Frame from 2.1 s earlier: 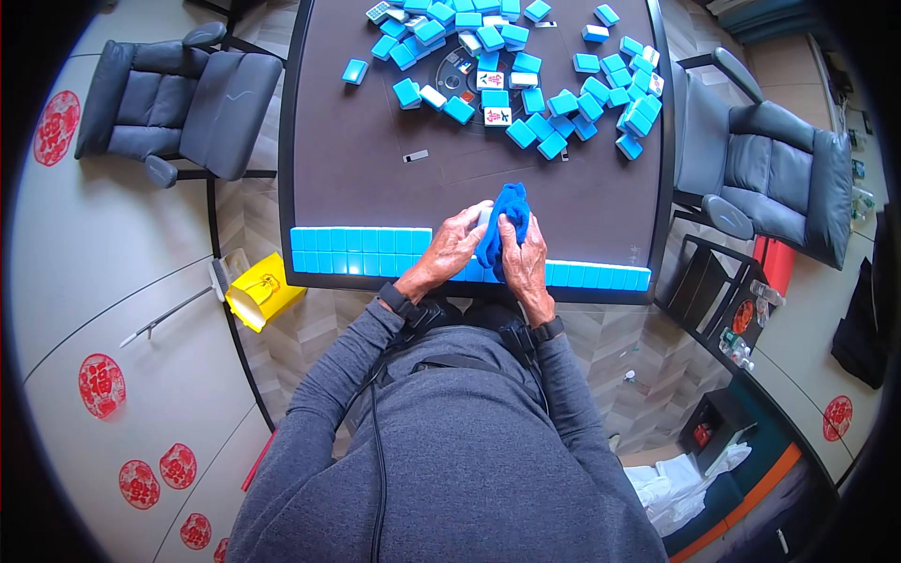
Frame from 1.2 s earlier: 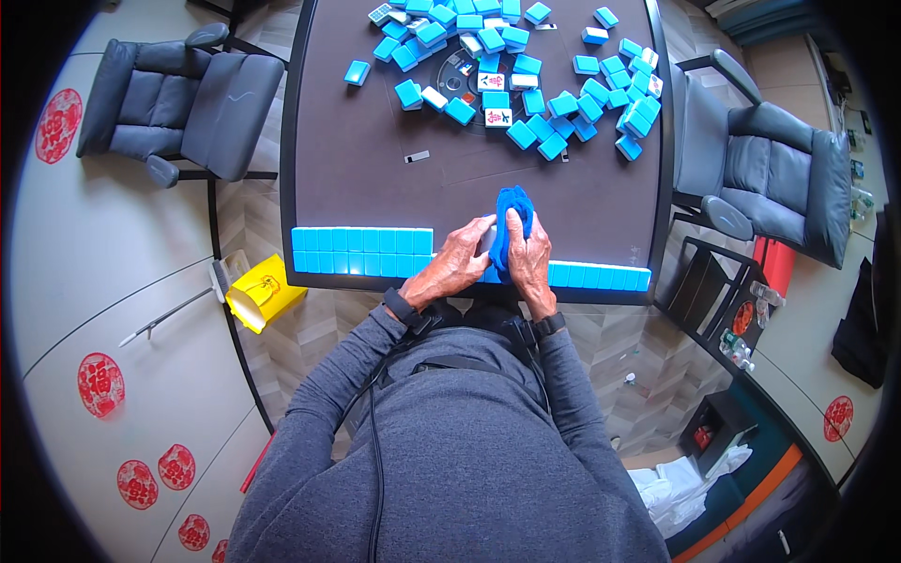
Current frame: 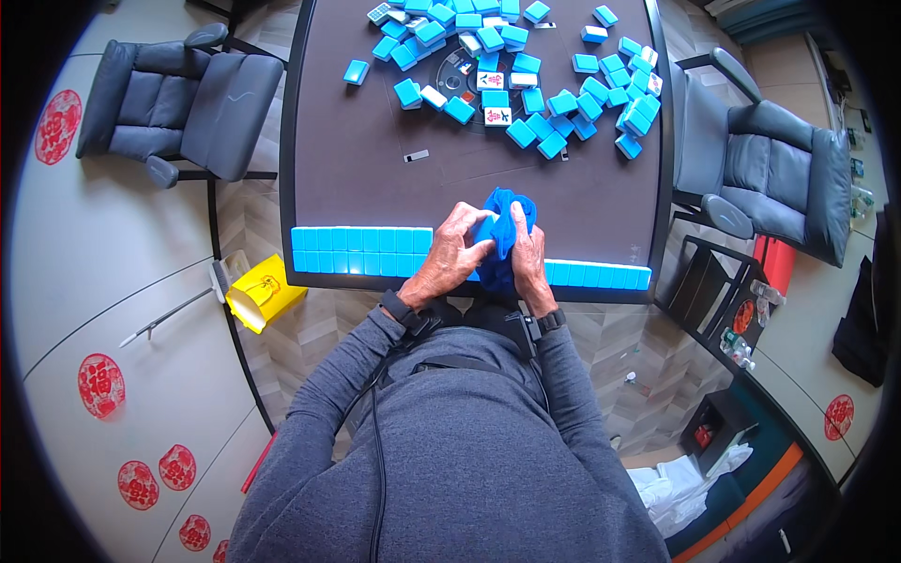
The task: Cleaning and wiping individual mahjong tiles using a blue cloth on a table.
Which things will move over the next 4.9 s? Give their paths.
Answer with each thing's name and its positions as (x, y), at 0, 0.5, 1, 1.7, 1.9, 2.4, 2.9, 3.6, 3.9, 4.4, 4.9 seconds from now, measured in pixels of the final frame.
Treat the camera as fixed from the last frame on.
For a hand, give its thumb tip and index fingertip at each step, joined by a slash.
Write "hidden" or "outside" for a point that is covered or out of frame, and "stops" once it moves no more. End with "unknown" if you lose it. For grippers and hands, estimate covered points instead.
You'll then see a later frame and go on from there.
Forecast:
blue cloth: (503, 234) (494, 250) (506, 252) (507, 257) (506, 256) (507, 253) (508, 253) (515, 256) (516, 255) (489, 217) (505, 231)
blue-backed mahjong tile: (491, 222) (496, 208) (453, 206) (449, 218) (453, 218) (447, 232) (446, 240) (440, 240) (440, 240) hidden hidden
blue-backed mahjong tile: (407, 91) (407, 91) (407, 91) (407, 91) (407, 91) (407, 91) (407, 91) (406, 92) (408, 98) (471, 202) (481, 220)
left hand: (492, 247)/(491, 218) (500, 221)/(491, 199) (458, 206)/(451, 186) (456, 224)/(450, 207) (460, 221)/(451, 207) (457, 228)/(445, 217) (457, 238)/(446, 227) (417, 112)/(400, 80) (413, 114)/(402, 88) (472, 219)/(473, 189) (481, 242)/(482, 210)
right hand: (515, 206)/(501, 226) (509, 220)/(491, 233) (520, 225)/(512, 241) (518, 228)/(513, 246) (516, 226)/(514, 245) (517, 224)/(516, 244) (517, 224)/(519, 245) (529, 231)/(524, 249) (527, 228)/(523, 246) (493, 204)/(498, 193) (503, 212)/(500, 209)

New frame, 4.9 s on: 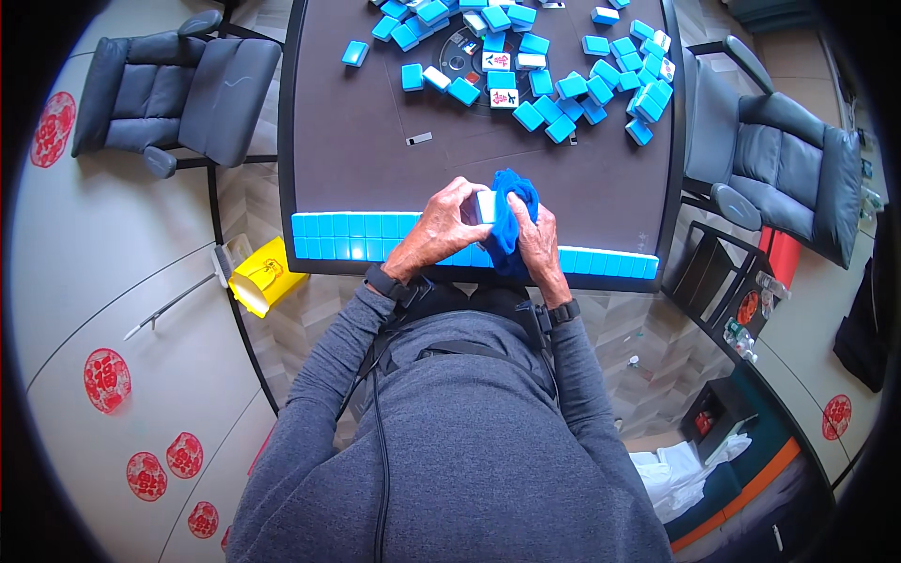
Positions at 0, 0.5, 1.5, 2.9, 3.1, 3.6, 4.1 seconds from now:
blue cloth: (511, 217) (506, 204) (502, 215) (492, 222) (498, 227) (495, 229) (501, 225)
blue-backed mahjong tile: (486, 207) (487, 226) (480, 207) (472, 217) (475, 214) (473, 205) (481, 219)
left hand: (486, 229)/(487, 195) (497, 243)/(481, 220) (482, 225)/(487, 182) (479, 226)/(471, 211) (482, 225)/(485, 206) (480, 208)/(473, 191) (486, 230)/(484, 200)
right hand: (509, 197)/(506, 193) (500, 198)/(509, 185) (500, 208)/(508, 196) (490, 219)/(497, 201) (497, 216)/(499, 203) (498, 211)/(495, 202) (505, 207)/(499, 205)

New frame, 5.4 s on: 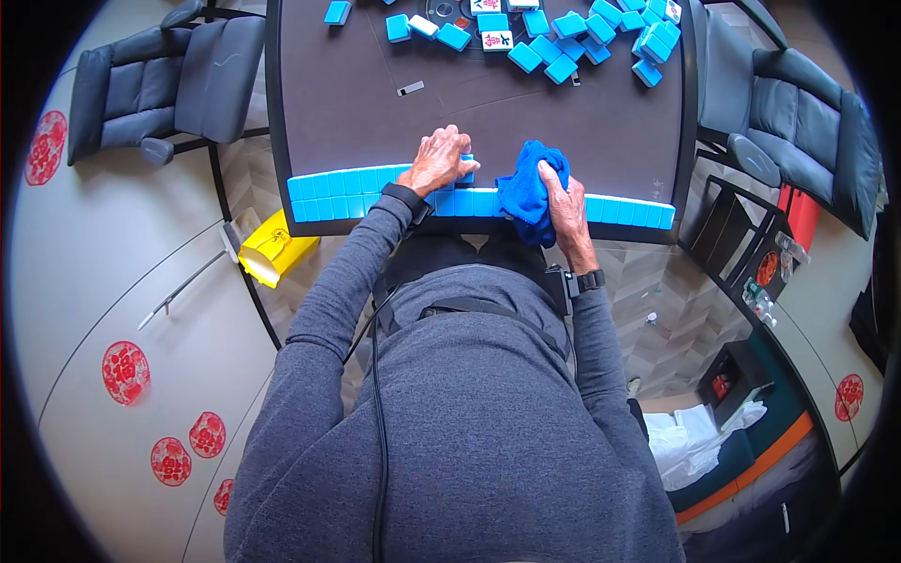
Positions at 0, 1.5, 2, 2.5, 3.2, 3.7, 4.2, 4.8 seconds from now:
blue cloth: (531, 191) (547, 198) (521, 162) (534, 167) (528, 176) stops
blue-backed mahjong tile: (524, 58) (528, 86) (524, 110) (518, 144) (506, 147) (513, 156) (528, 144) (528, 147)
left hand: (476, 165)/(465, 151) (519, 101)/(511, 80) (507, 166)/(506, 147) (519, 172)/(509, 146) (513, 170)/(505, 139) (523, 180)/(516, 143) (538, 163)/(529, 128) (533, 166)/(534, 132)
right hand: (542, 164)/(536, 180) (558, 176)/(554, 185) (514, 159)/(526, 145) (540, 141)/(528, 143) (528, 155)/(522, 155) (539, 143)/(522, 146) (553, 153)/(520, 144) (559, 162)/(531, 150)

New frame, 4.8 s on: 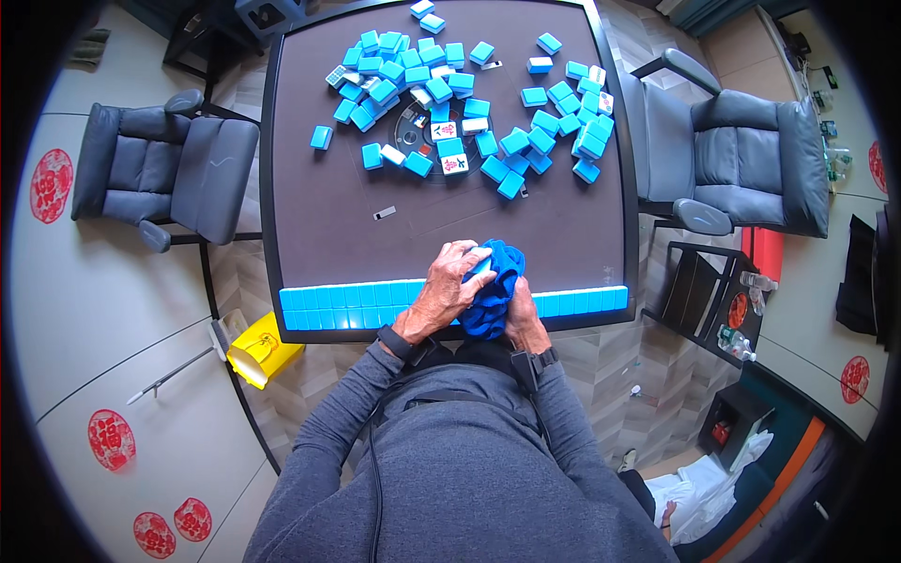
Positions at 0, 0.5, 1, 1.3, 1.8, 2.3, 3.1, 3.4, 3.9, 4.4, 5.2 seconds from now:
blue cloth: (493, 287) (489, 283) (482, 285) (490, 289) (507, 290) (508, 293) (509, 292) (517, 302) (524, 299) (483, 272) (493, 282)
blue-backed mahjong tile: (480, 265) (469, 263) (469, 260) (475, 279) (462, 251) (456, 272) (453, 287) (453, 287) (453, 287) hidden hidden
mahjong tile with red and black characters: (455, 165) (455, 165) (455, 165) (455, 165) (455, 165) (455, 165) (455, 165) (455, 165) (458, 182) (461, 264) (465, 268)
left hand: (489, 277)/(488, 248) (472, 275)/(472, 248) (470, 265)/(467, 251) (475, 280)/(479, 263) (468, 256)/(461, 239) (462, 276)/(450, 259) (466, 220)/(445, 207) (475, 177)/(441, 162) (461, 193)/(441, 178) (471, 277)/(462, 256) (476, 284)/(469, 256)
right hand: (513, 269)/(490, 261) (494, 262)/(485, 268) (488, 265)/(484, 268) (499, 264)/(486, 273) (522, 264)/(514, 274) (521, 267)/(514, 278) (520, 267)/(512, 278) (530, 277)/(523, 289) (537, 277)/(530, 288) (481, 266)/(487, 253) (497, 257)/(488, 260)

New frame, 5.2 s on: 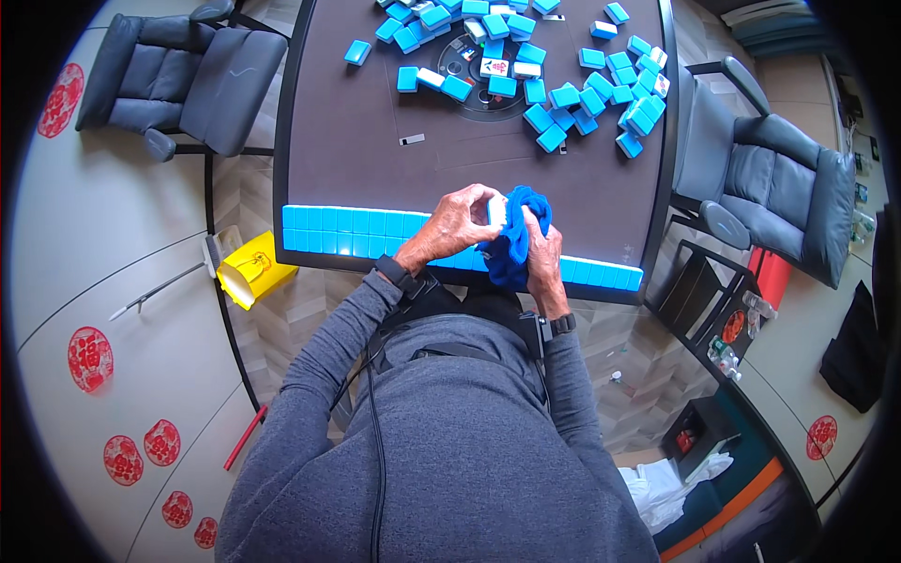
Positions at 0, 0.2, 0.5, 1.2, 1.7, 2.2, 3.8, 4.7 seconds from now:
blue cloth: (517, 234) (519, 234) (516, 237) (496, 230) (504, 227) (506, 229) (499, 226) (539, 254)
mahjong tile with red and black characters: (497, 211) (501, 223) (497, 208) (489, 213) (483, 216) (483, 226) (479, 225) (504, 214)
right hand: (527, 208)/(515, 209) (529, 209)/(517, 214) (526, 211)/(512, 216) (495, 218)/(502, 212) (506, 213)/(506, 208) (509, 209)/(504, 211) (500, 224)/(510, 206) (541, 243)/(546, 235)

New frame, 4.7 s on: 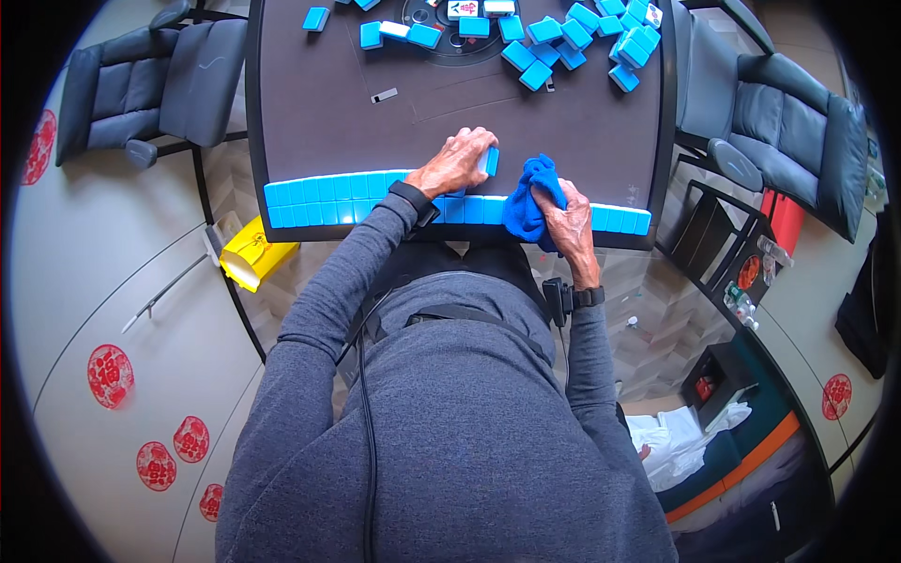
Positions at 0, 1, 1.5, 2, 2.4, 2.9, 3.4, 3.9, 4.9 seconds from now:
blue cloth: (532, 200) (529, 198) (536, 196) (548, 203) (554, 203) (522, 171) (506, 165) (523, 167) (515, 173)
mahjong tile with red and black characters: (489, 160) (475, 182) hidden hidden hidden hidden hidden hidden hidden
blue-backed mahjong tile: (535, 76) (535, 76) (535, 76) (535, 76) (529, 79) (505, 181) (479, 175) (494, 166) (489, 162)
left hand: (484, 173)/(491, 143) (468, 185)/(471, 168) (484, 192)/(484, 181) (532, 101)/(509, 75) (524, 96)/(508, 81) (508, 192)/(505, 169) (491, 186)/(483, 162) (502, 185)/(489, 163) (492, 166)/(498, 145)
right hand: (532, 187)/(538, 178) (530, 185)/(534, 177) (536, 187)/(540, 178) (554, 194)/(557, 185) (559, 194)/(562, 185) (522, 163)/(527, 152) (504, 162)/(511, 153) (521, 148)/(520, 146) (523, 147)/(512, 152)

